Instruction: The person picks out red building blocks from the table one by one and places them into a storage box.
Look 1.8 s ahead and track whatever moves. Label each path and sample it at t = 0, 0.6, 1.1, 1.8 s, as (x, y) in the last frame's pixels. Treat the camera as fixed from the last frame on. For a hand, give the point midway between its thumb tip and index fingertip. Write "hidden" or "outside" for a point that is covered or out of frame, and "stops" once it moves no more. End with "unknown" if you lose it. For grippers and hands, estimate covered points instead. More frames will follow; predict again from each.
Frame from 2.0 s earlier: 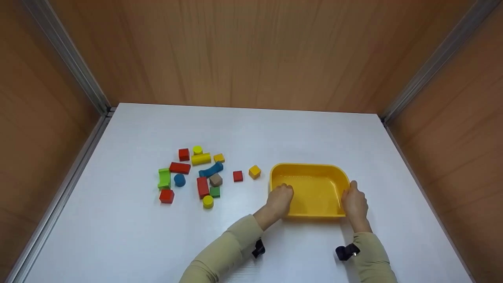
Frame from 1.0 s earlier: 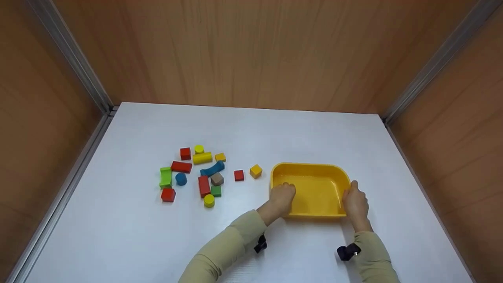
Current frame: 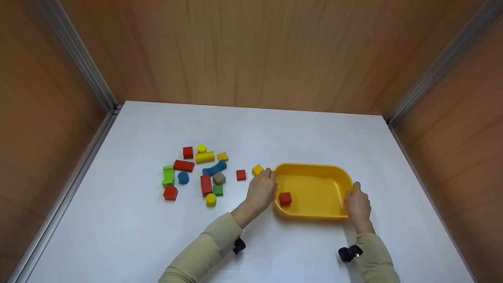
left hand: (273, 181) (249, 178) (245, 175) (239, 176)

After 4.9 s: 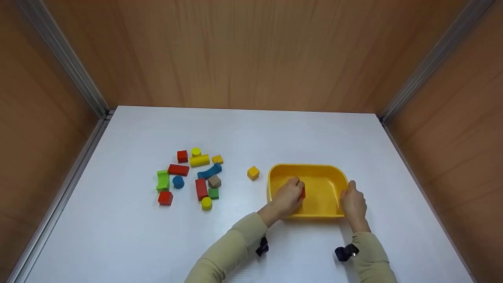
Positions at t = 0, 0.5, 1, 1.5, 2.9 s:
small red square block: (303, 193) (302, 201) hidden hidden (296, 202)
left hand: (300, 193) (299, 200) (296, 202) (297, 200) (246, 174)

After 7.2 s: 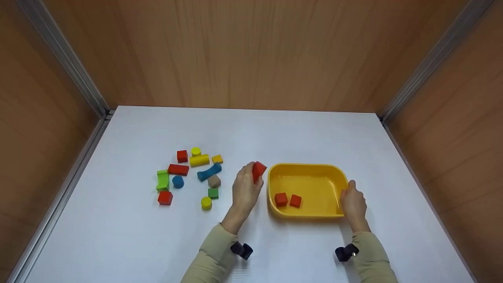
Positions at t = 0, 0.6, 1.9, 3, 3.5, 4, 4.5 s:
long red rectangular block: (259, 171) (283, 170) (291, 179) hidden hidden (282, 182) (282, 182)
left hand: (255, 171) (278, 172) (285, 182) (282, 179) (284, 176) (274, 173) (252, 172)

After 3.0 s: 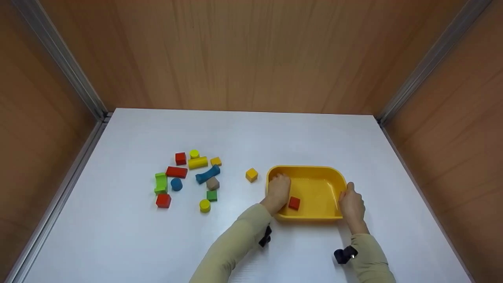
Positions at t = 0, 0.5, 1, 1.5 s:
left hand: (281, 181) (283, 178) (273, 175) (250, 174)

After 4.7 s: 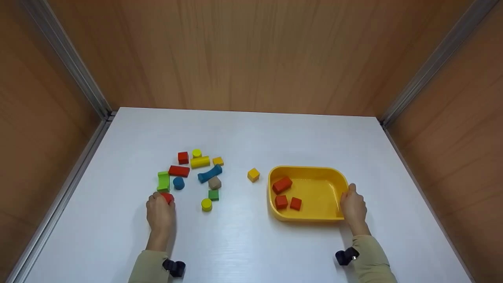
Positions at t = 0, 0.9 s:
red pentagonal block: (167, 198) (194, 192)
left hand: (162, 200) (192, 193)

